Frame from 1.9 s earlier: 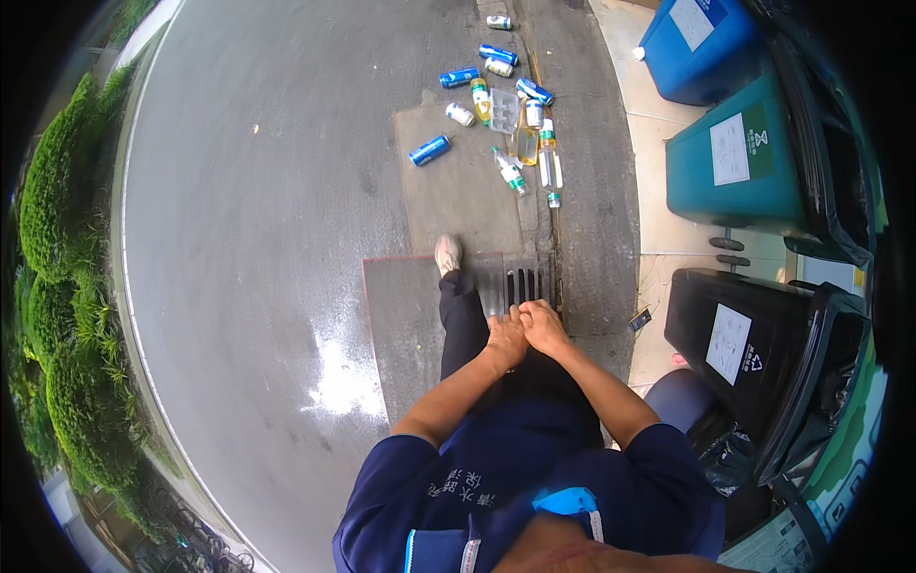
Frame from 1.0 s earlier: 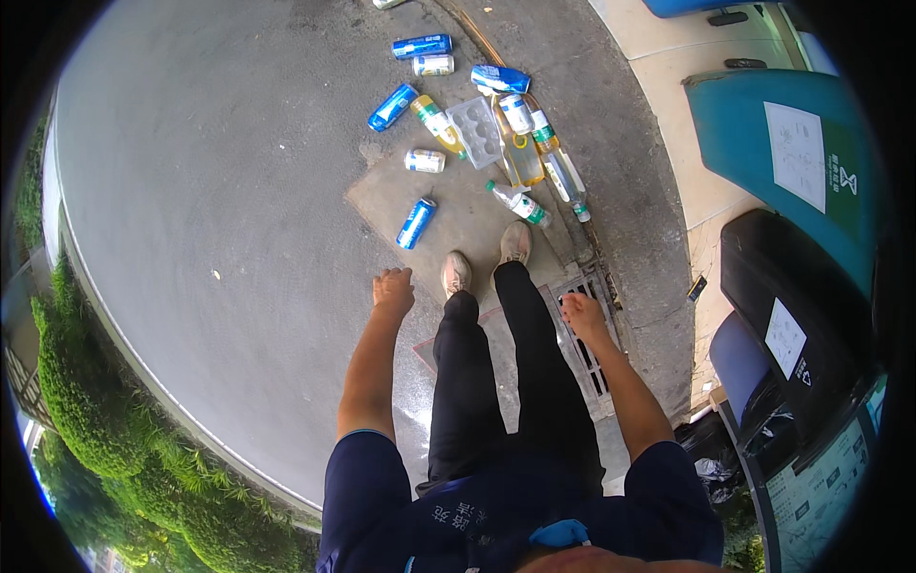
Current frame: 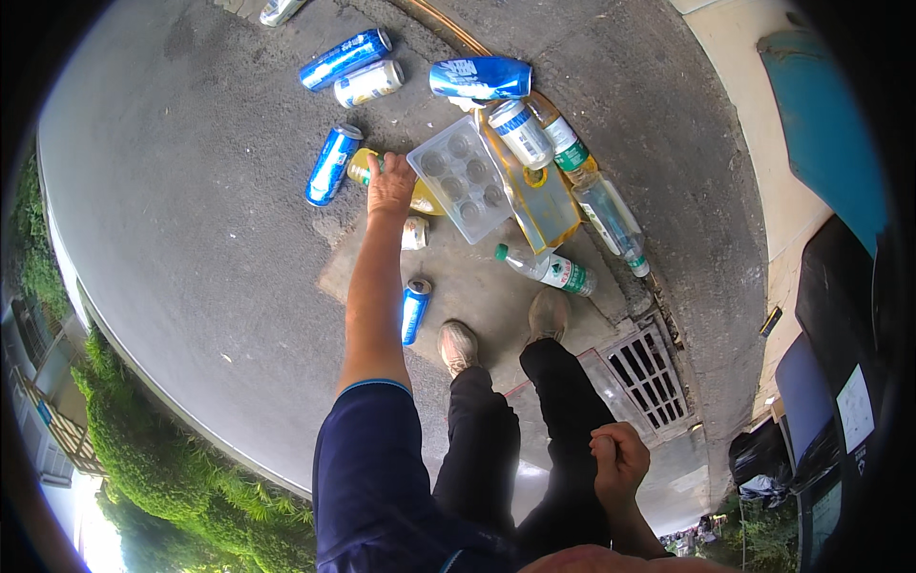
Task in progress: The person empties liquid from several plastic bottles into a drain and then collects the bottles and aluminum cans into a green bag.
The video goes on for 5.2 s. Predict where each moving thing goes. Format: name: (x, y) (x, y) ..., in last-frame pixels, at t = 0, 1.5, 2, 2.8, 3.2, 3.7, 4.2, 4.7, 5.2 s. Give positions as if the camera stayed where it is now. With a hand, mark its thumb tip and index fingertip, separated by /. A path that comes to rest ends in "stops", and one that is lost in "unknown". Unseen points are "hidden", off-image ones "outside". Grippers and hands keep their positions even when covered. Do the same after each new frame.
green-capped plastic bottle (yellow drink): (396, 182) (562, 569) (612, 513) (653, 495) (651, 499) (651, 486) (613, 414) (625, 405) (640, 403)
left hand: (402, 182)/(409, 166) outside (632, 511)/(635, 509) (679, 493)/(690, 494) (677, 499)/(687, 498) (693, 477)/(690, 471) (608, 474)/(586, 477) (589, 469)/(566, 472) (585, 469)/(564, 473)
right hand: (603, 437)/(597, 435) (535, 543)/(563, 503) (573, 504)/(603, 473) (605, 488)/(630, 462) (603, 494)/(623, 466) (604, 480)/(624, 457) (602, 414)/(593, 415) (617, 409)/(623, 411) (630, 408)/(637, 412)

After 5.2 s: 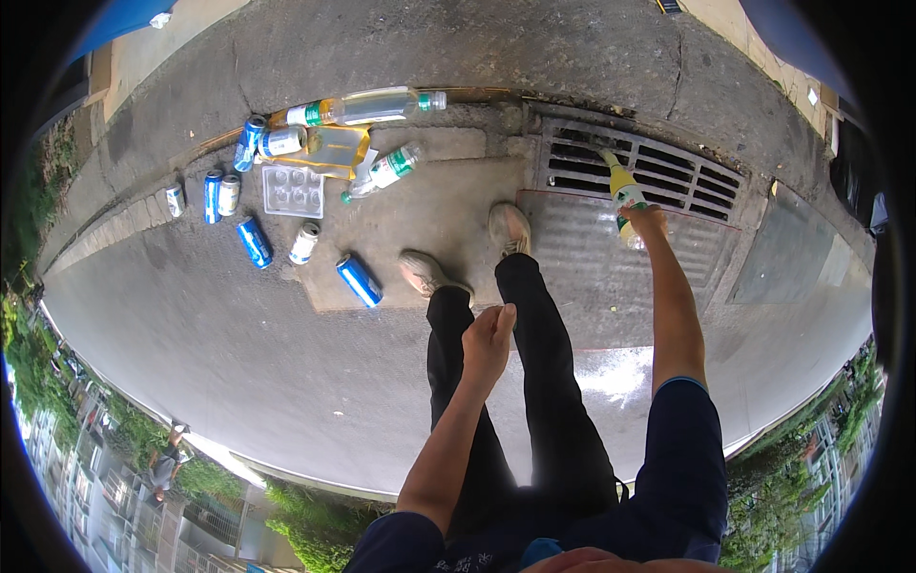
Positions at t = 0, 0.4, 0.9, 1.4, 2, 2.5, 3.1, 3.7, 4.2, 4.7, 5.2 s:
green-capped plastic bottle (yellow drink): (627, 199) (630, 203) (635, 203) (646, 204) (648, 209) (533, 229) (476, 253) (384, 276) (359, 243) stops
green-capped plastic bottle (amber drink): (311, 113) (311, 113) (311, 113) (311, 113) (311, 113) (311, 113) (311, 113) (311, 113) (311, 113) (318, 121) (306, 152)
clear plastic pouch with yellow edges: (329, 149) (329, 149) (329, 149) (329, 149) (329, 149) (329, 149) (329, 149) (329, 149) (329, 149) (329, 149) (319, 186)
left hand: (511, 306)/(508, 325) (507, 306)/(508, 323) (504, 304)/(503, 310) (501, 298)/(497, 295) (486, 287)/(483, 286) (433, 213)/(440, 218) (399, 247)/(407, 261) (307, 311)/(300, 301) (358, 301)/(359, 295) (368, 277)/(373, 274) (342, 288)/(349, 284)
right hand: (621, 212)/(644, 212) (631, 211)/(647, 208) (629, 213)/(655, 207) (643, 207)/(663, 204) (645, 211)/(661, 210) (551, 256)/(559, 238) (504, 277)/(500, 251) (375, 309)/(386, 279) (343, 141)/(337, 120) (345, 133)/(341, 103) (316, 164)/(343, 153)

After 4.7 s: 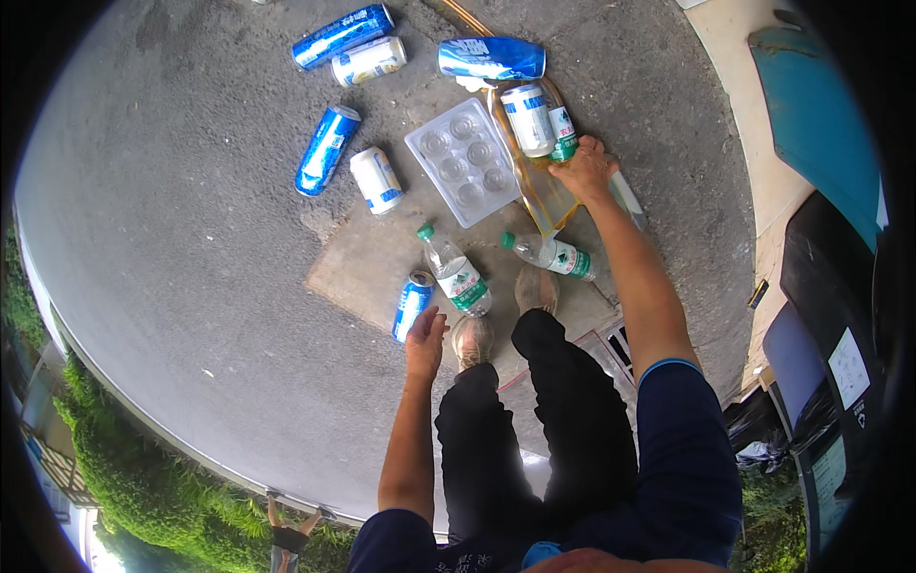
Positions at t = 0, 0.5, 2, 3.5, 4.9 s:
green-capped plastic bottle (amber drink): (563, 136) (553, 164) (634, 542) (656, 434) (671, 482)
clear plastic pouch with yellow edges: (541, 182) (507, 198) (521, 192) stops
left hand: (442, 317)/(437, 309) (432, 325)/(427, 317) (659, 534)/(645, 537) (613, 494)/(594, 493) (624, 533)/(608, 525)
right hand: (557, 169)/(582, 144) (544, 186)/(547, 189) (592, 516)/(618, 485) (643, 432)/(643, 434) (663, 477)/(669, 473)

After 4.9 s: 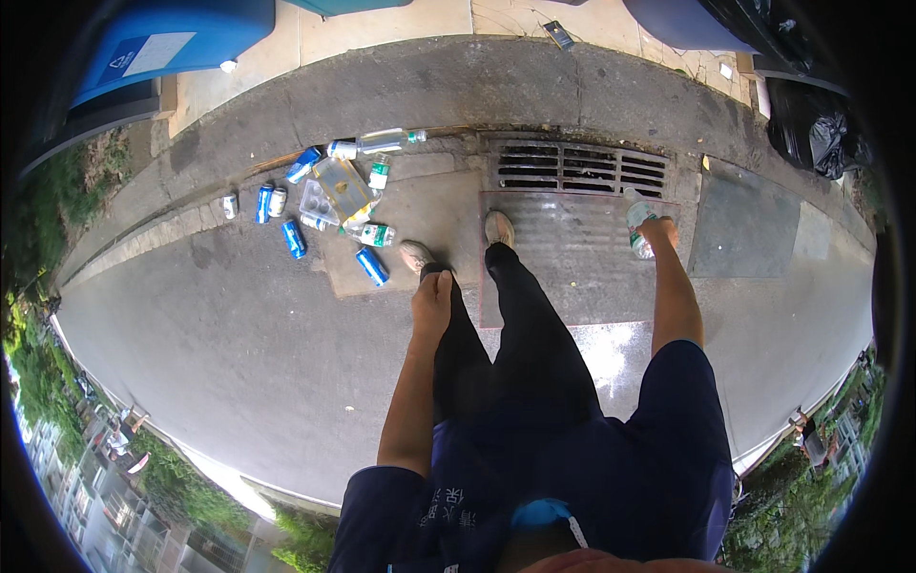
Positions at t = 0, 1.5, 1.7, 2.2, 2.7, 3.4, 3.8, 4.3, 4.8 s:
green-capped plastic bottle (amber drink): (641, 225) (467, 225) (476, 232) (478, 253) (529, 245) (619, 264) (589, 335) (602, 300) (636, 254)
left hand: (445, 273)/(446, 279) (364, 218)/(390, 227) (382, 222)/(399, 245) (401, 253)/(401, 255) (426, 249)/(394, 209) (389, 195)/(386, 177) (441, 113)/(443, 99) outside unknown
right hand: (641, 230)/(656, 223) (518, 243)/(526, 221) (529, 237)/(541, 218) (543, 251)/(543, 235) (569, 264)/(557, 258) (607, 285)/(616, 293) (579, 338)/(582, 352) (594, 305)/(585, 319) (626, 270)/(619, 275)

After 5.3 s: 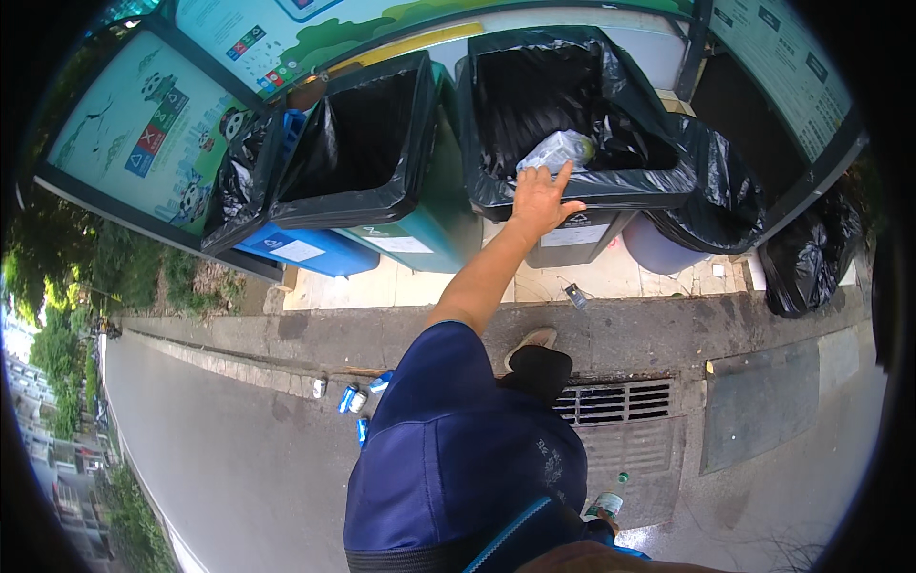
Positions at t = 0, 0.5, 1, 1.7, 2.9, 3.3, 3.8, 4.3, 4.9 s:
green-capped plastic bottle (amber drink): (608, 504) (584, 502) (458, 545) (452, 521) (568, 563) (607, 559) (709, 572) (747, 572) (779, 571)
small flat black box: (575, 295) (575, 295) (575, 295) (574, 302) (685, 384) (769, 497) (770, 394) (820, 465) (837, 450)
left hand: (584, 205)/(572, 164) (598, 268)/(608, 247) (553, 307)/(555, 305) (560, 310)/(561, 309) (689, 385)/(692, 386) (771, 497)/(776, 498) (775, 393)/(778, 386) (824, 466)/(826, 463) (838, 453)/(840, 450)
right hand: (602, 503)/(601, 507) (574, 513)/(571, 517) (458, 544)/(452, 550) (448, 522)/(443, 529) (570, 560)/(549, 567) (612, 558)/(587, 567) (717, 567)/outside (752, 570)/outside (783, 569)/outside

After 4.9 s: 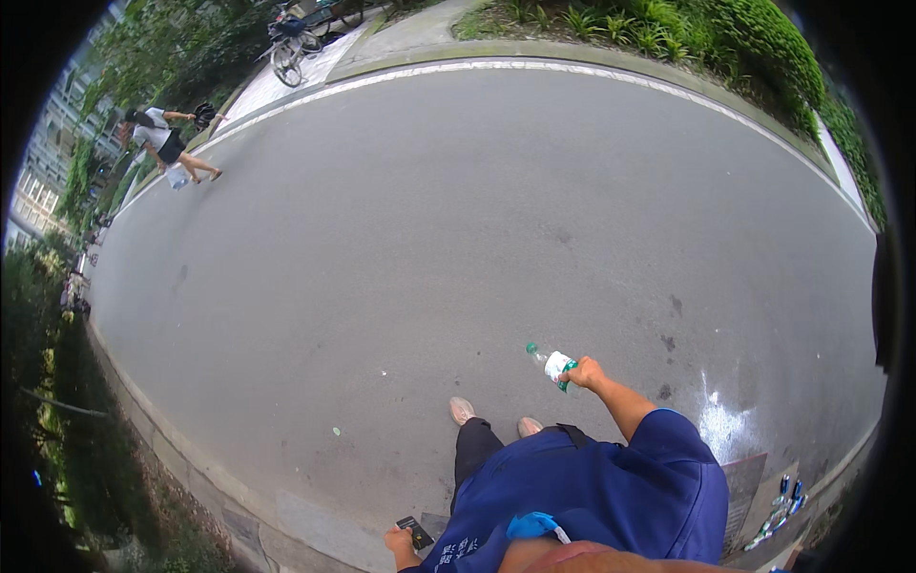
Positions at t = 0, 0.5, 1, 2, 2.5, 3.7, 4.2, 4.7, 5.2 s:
green-capped plastic bottle (amber drink): (557, 367) (513, 266) (375, 153) (298, 80) (315, 63) (322, 37) (328, 23) (339, 19) (339, 18)
small flat black box: (414, 533) (343, 306) (285, 259) hidden hidden hidden hidden hidden hidden
left hand: (410, 529)/(400, 529) (344, 309)/(339, 307) (288, 258)/(284, 259) (262, 122)/(264, 124) (272, 86)/(274, 88) (302, 36)/(305, 37) (310, 27)/(312, 29) (321, 12)/(323, 16) (324, 6)/(326, 11)
right hand: (563, 379)/(579, 372) (510, 270)/(526, 274) (376, 152)/(386, 157) (298, 77)/(302, 82) (312, 63)/(316, 67) (319, 37)/(322, 39) (326, 24)/(329, 25) (336, 19)/(338, 20) (336, 17)/(338, 18)

